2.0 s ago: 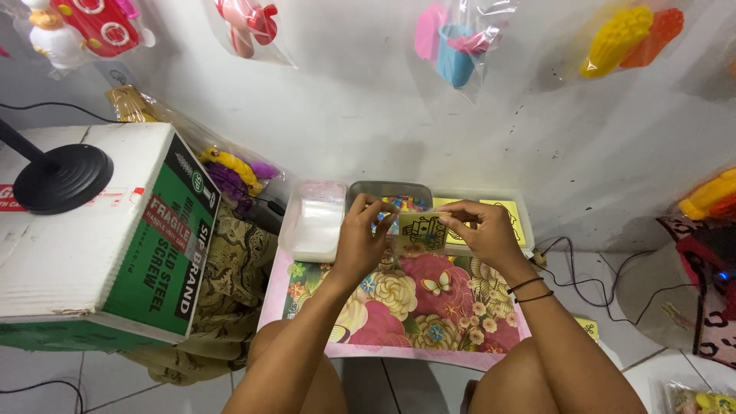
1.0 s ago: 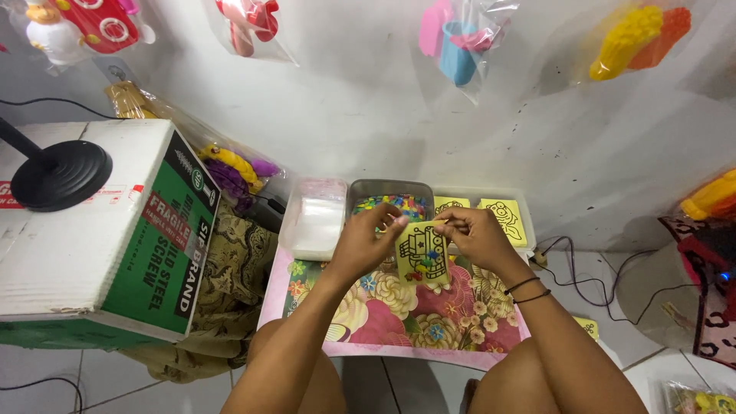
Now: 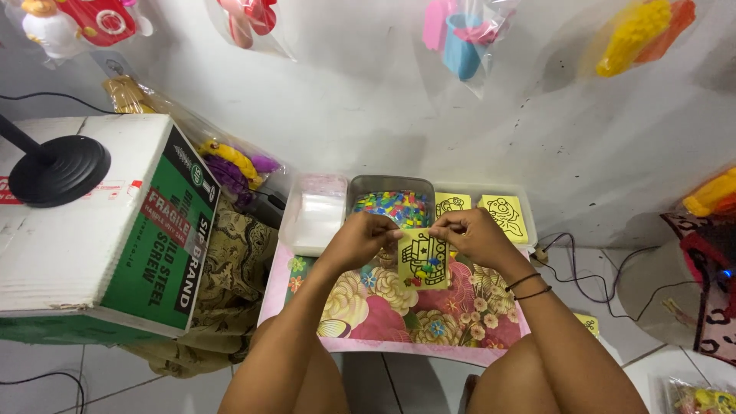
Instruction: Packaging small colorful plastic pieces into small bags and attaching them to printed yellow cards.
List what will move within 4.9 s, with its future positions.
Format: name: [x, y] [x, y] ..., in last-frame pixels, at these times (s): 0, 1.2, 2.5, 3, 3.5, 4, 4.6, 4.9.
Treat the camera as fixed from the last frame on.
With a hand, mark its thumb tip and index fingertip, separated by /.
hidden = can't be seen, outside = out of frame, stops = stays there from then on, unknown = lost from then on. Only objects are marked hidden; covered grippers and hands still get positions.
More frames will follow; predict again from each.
bagged yellow ship card with colorful pieces: [422, 259] [419, 245] [670, 340] outside outside outside outside [581, 407]
left hand: [397, 236]/[397, 239] [391, 222]/[389, 235] [384, 254]/[384, 244] [392, 264]/[389, 257] [385, 267]/[383, 258] [383, 271]/[383, 261] [379, 268]/[376, 257] [374, 262]/[373, 254]
right hand: [436, 230]/[432, 237] [441, 228]/[439, 218] [719, 338]/[714, 334] outside outside outside outside [610, 403]/[599, 404]

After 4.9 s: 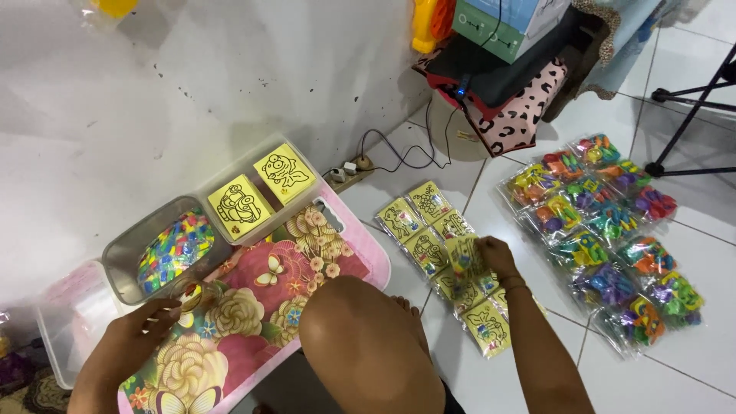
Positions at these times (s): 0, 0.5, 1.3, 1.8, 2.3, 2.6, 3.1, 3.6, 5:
bagged yellow ship card with colorful pieces: [465, 259] [454, 228] [453, 223] [431, 210] hidden hidden hidden hidden hidden
small clear plastic bag: hidden hidden hidden hidden hidden hidden hidden [89, 328] [116, 303]
left hand: [173, 319]/[176, 309] [168, 318]/[175, 309] [162, 315]/[164, 306] [119, 320]/[122, 305] [83, 332]/[92, 321] [102, 341]/[109, 332] [138, 339]/[132, 325] [85, 329]/[91, 321] [98, 324]/[101, 315]
right hand: [477, 240]/[474, 246] [460, 211]/[463, 215] [457, 221]/[460, 206] [427, 198]/[424, 194] [160, 308]/[156, 285] [199, 341]/[171, 293] [220, 319]/[238, 306] [207, 328]/[237, 306] [129, 277]/[132, 277]

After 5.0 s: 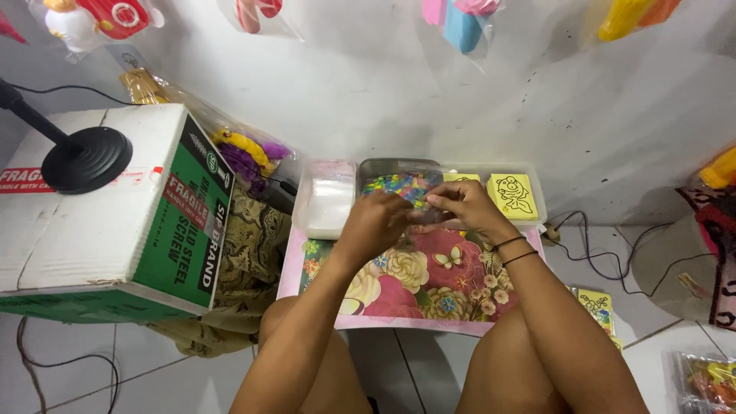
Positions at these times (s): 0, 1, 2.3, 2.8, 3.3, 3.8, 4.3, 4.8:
yellow card with fish drawing: [513, 195] [513, 195] [513, 195] [513, 195] [513, 195] [513, 195] [509, 190] [471, 182]
left hand: [413, 216]/[413, 211] [397, 203]/[391, 200] [402, 215]/[398, 214] [400, 214]/[399, 212] [384, 205]/[383, 201] [393, 209]/[394, 205] [389, 209]/[390, 206] [382, 209]/[384, 205]
right hand: [432, 199]/[429, 199] [436, 189]/[431, 191] [452, 184]/[438, 201] [444, 198]/[433, 223] [490, 198]/[488, 197] [498, 216]/[506, 210] [500, 212]/[503, 209] [499, 177]/[480, 165]

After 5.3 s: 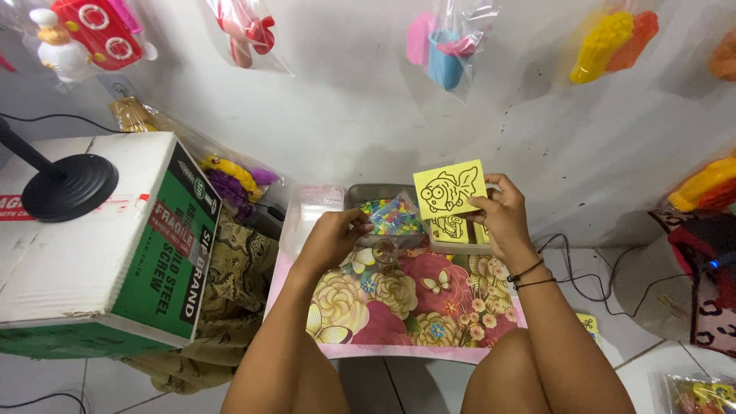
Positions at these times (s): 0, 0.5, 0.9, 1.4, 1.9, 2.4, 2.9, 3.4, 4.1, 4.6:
small clear plastic bag: [393, 224] [388, 221] [391, 232] [396, 234] [399, 224] [401, 228] [400, 241] [401, 239] [393, 228] [382, 224]
yellow card with fish drawing: [450, 190] [437, 204] [423, 219] [414, 218] [405, 226] [397, 237] [391, 248] [389, 248] [376, 241] [367, 232]
left hand: [364, 230]/[366, 226] [367, 228]/[367, 221] [377, 234]/[376, 225] [379, 231]/[378, 223] [382, 229]/[380, 223] [386, 229]/[384, 224] [389, 231]/[385, 227] [388, 230]/[387, 228] [368, 227]/[369, 222] [360, 215]/[356, 210]
right hand: [471, 199]/[478, 180] [461, 210]/[462, 198] [451, 217]/[452, 207] [442, 213]/[443, 193] [435, 212]/[431, 200] [429, 227]/[426, 212] [424, 236]/[418, 229] [428, 227]/[424, 229] [465, 230]/[462, 222] [452, 233]/[444, 215]

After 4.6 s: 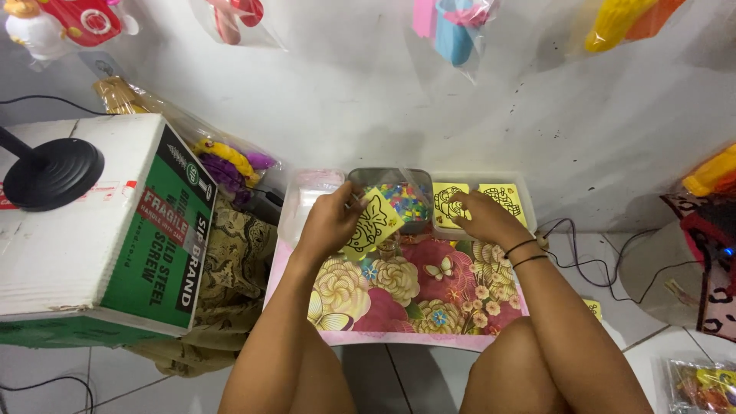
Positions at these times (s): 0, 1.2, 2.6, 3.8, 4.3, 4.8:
left hand: [364, 203]/[360, 198] [360, 204]/[359, 201] [362, 211]/[361, 206] [369, 212]/[368, 206] stops
right hand: [459, 220]/[452, 202] [412, 234]/[409, 220] [434, 188]/[428, 176] [437, 192]/[435, 181] [430, 198]/[437, 188] [432, 199]/[431, 192]

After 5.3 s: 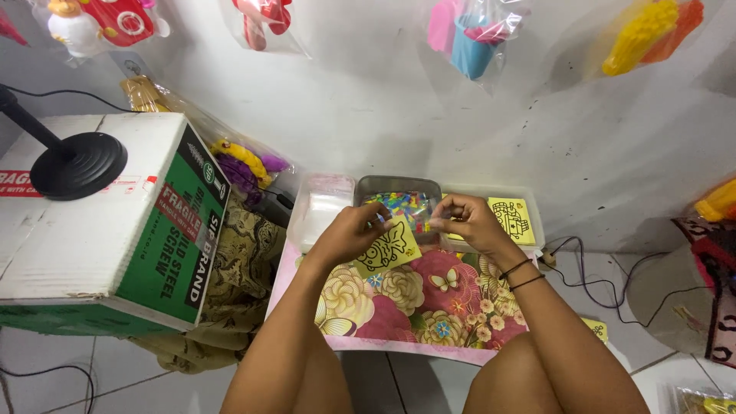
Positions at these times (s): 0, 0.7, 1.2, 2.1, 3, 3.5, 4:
small clear plastic bag: [408, 232] [420, 238] [427, 239] [437, 237] [446, 233] [451, 233] [454, 235]
yellow card with fish drawing: [388, 246] [398, 253] [399, 255] [401, 259] [409, 252] stops
pinch of small colorful plastic pieces: hidden hidden hidden [432, 228] [404, 239] stops
left hand: [387, 225]/[386, 220] [400, 234]/[401, 228] [404, 237]/[404, 228] [406, 242]/[408, 230] [401, 245]/[399, 237] stops
right hand: [433, 223]/[435, 215] [419, 233]/[420, 219] [417, 233]/[419, 227] [410, 232]/[422, 234] [420, 244]/[430, 237] [422, 240]/[424, 235] [418, 244]/[417, 235]

